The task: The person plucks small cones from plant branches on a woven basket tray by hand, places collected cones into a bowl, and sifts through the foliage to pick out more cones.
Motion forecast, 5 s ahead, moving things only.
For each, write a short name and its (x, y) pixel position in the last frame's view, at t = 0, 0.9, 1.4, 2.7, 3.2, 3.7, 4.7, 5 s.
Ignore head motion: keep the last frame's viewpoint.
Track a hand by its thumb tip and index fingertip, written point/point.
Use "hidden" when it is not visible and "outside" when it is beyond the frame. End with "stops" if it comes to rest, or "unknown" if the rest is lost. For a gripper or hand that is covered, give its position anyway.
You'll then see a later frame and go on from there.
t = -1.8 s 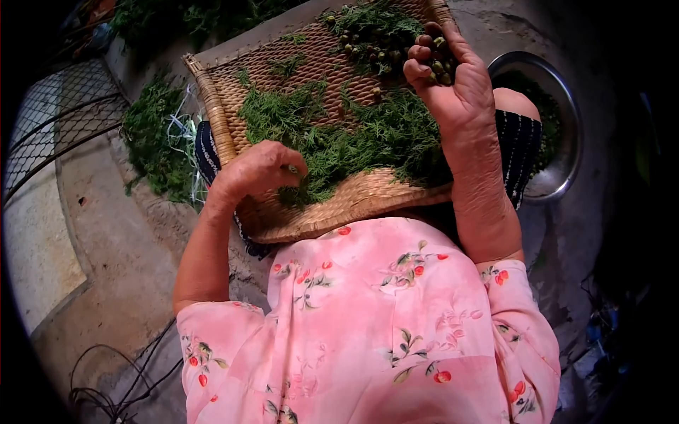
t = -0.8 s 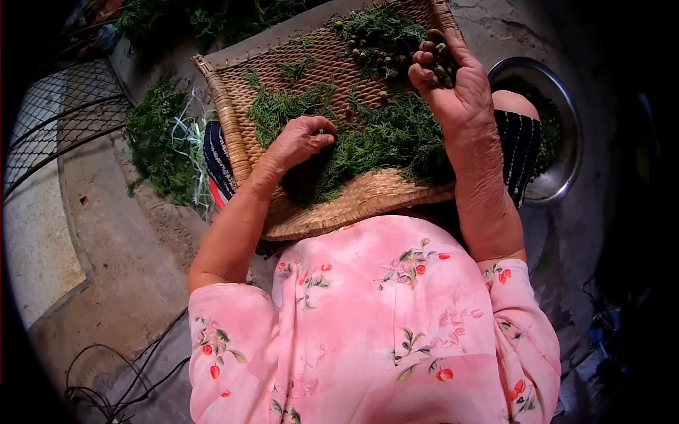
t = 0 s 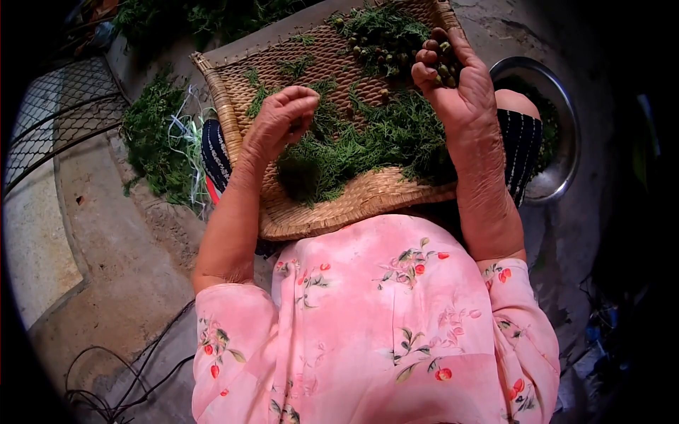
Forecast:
handful of small green cones: (446, 63) (447, 66) (448, 65) hidden hidden (301, 104) (566, 93) (564, 119)
left hand: (313, 101)/(317, 100) (351, 102)/(345, 105) (390, 102)/(391, 89) (384, 92)/(376, 88) (250, 86)/(270, 87) (252, 96)/(264, 99) (187, 222)/(203, 206) (161, 176)/(167, 167)
right hand: (462, 35)/(440, 32) (463, 35)/(443, 34) (461, 33)/(443, 34) (335, 88)/(352, 80) (297, 61)/(283, 80) (284, 73)/(276, 83) (575, 74)/(564, 72) (575, 108)/(567, 114)

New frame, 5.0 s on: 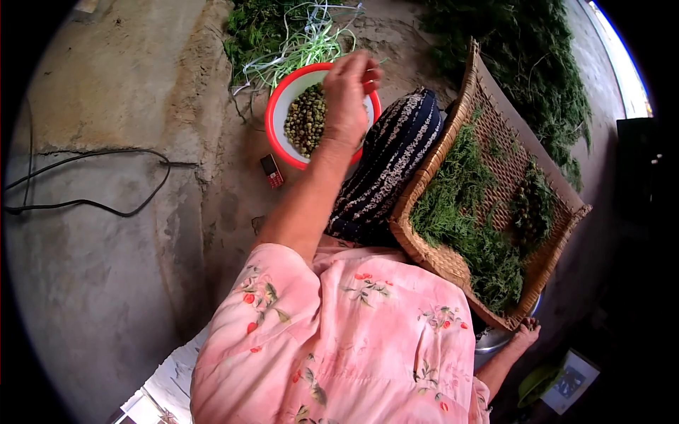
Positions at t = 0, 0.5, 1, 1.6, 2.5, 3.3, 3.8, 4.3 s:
left hand: (359, 56)/(367, 59) (519, 147)/(517, 139) (506, 143)/(504, 133) (502, 149)/(501, 138) stops
right hand: (542, 325)/(536, 323) (522, 349)/(531, 347) (567, 220)/(568, 215) (473, 194)/(487, 177) (506, 179)/(519, 173) (512, 199)/(521, 184) (519, 202)/(516, 195) (511, 193)/(509, 185)

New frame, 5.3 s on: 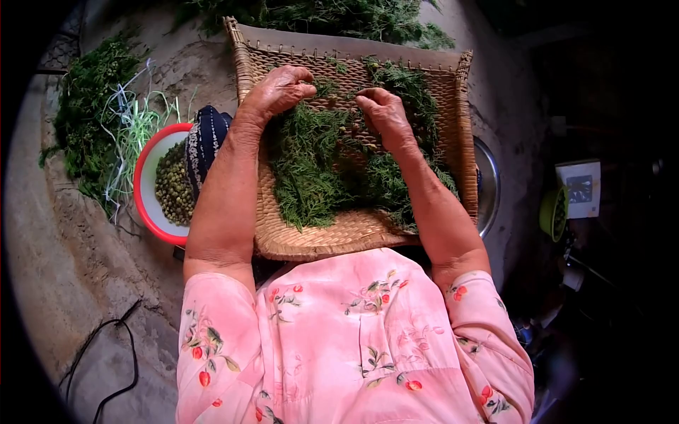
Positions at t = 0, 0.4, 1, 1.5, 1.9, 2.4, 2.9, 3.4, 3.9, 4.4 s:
right hand: (358, 103)/(357, 99) (355, 101)/(357, 94) (348, 104)/(347, 102) (333, 98)/(332, 91) (380, 74)/(372, 75) (345, 131)/(342, 123) (367, 107)/(364, 105) (367, 104)/(361, 105) (339, 148)/(339, 134) (376, 115)/(374, 116)

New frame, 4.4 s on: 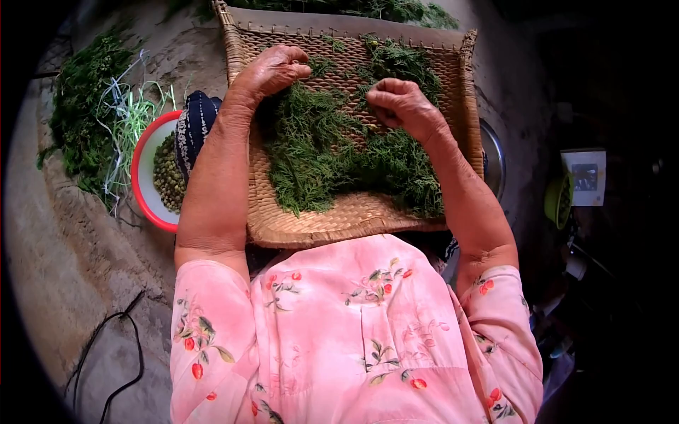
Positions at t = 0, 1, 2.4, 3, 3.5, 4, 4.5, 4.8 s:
handful of small green cones: hidden (322, 80) (313, 95) (323, 91) (317, 88) (318, 86) (321, 87) (327, 90)
left hand: (309, 69)/(306, 57) (320, 45)/(337, 67) (329, 69)/(331, 82) (326, 50)/(336, 75) (316, 45)/(333, 72) (320, 49)/(334, 73) (325, 52)/(336, 73) (330, 53)/(343, 75)
right hand: (374, 93)/(373, 94) (350, 47)/(333, 51) (382, 93)/(379, 85) (353, 80)/(349, 68) (352, 103)/(350, 97) (372, 78)/(376, 72) (371, 76)/(373, 56) (364, 73)/(360, 55)

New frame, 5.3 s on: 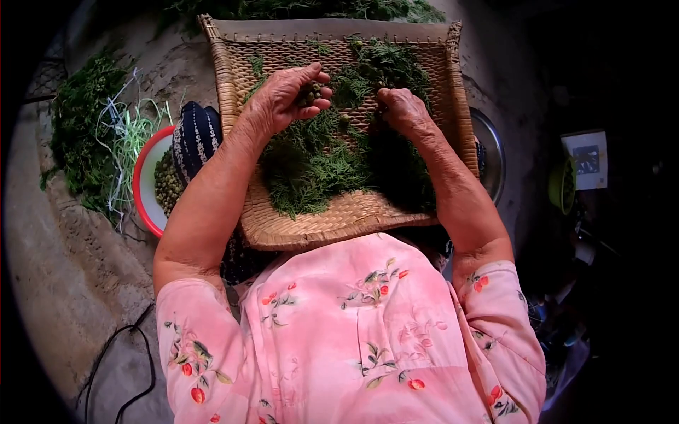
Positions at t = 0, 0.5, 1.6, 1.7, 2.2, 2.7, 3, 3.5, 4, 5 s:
handful of small green cones: (311, 93) (310, 94) (304, 90) (300, 87) (299, 87) (377, 93) (423, 101) (503, 126) hidden hidden
left hand: (315, 61)/(325, 78) (314, 59)/(327, 80) (306, 57)/(319, 76) (298, 55)/(314, 73) (295, 51)/(313, 69) (360, 99)/(355, 76) (365, 113)/(367, 77) (311, 57)/(305, 54) unknown
right hand: (389, 107)/(385, 104) (374, 95)/(372, 89) (341, 124)/(341, 116) (340, 116)/(341, 108) (340, 61)/(332, 64) (341, 74)/(324, 71) (343, 69)/(328, 66) (519, 106)/(504, 102) (484, 194)/(477, 193) (358, 19)/(311, 11)

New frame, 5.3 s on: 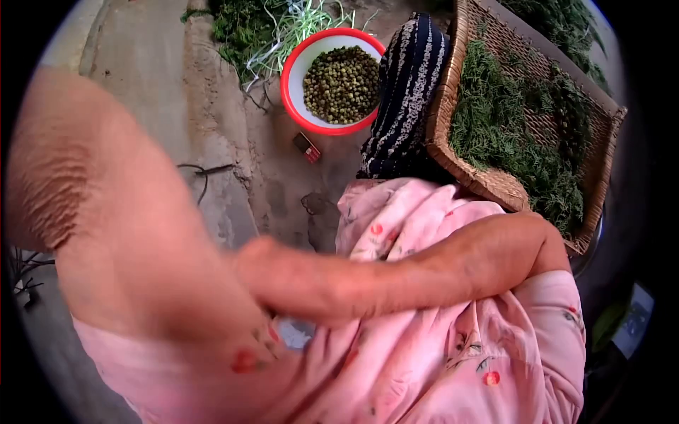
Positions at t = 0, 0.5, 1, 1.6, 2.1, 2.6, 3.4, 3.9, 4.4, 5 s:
pile of loose green foliage: (504, 146) (504, 146) (504, 146) (504, 146) (503, 135) (496, 124) (498, 136) (502, 131) (506, 129) (508, 133)
bunch of green sprigs with cones: (571, 114) (571, 114) (571, 114) (571, 114) (571, 114) (571, 114) (571, 114) (571, 114) (540, 129) (532, 122)
right hand: (235, 199)/(223, 221) (449, 50)/(422, 55) unknown

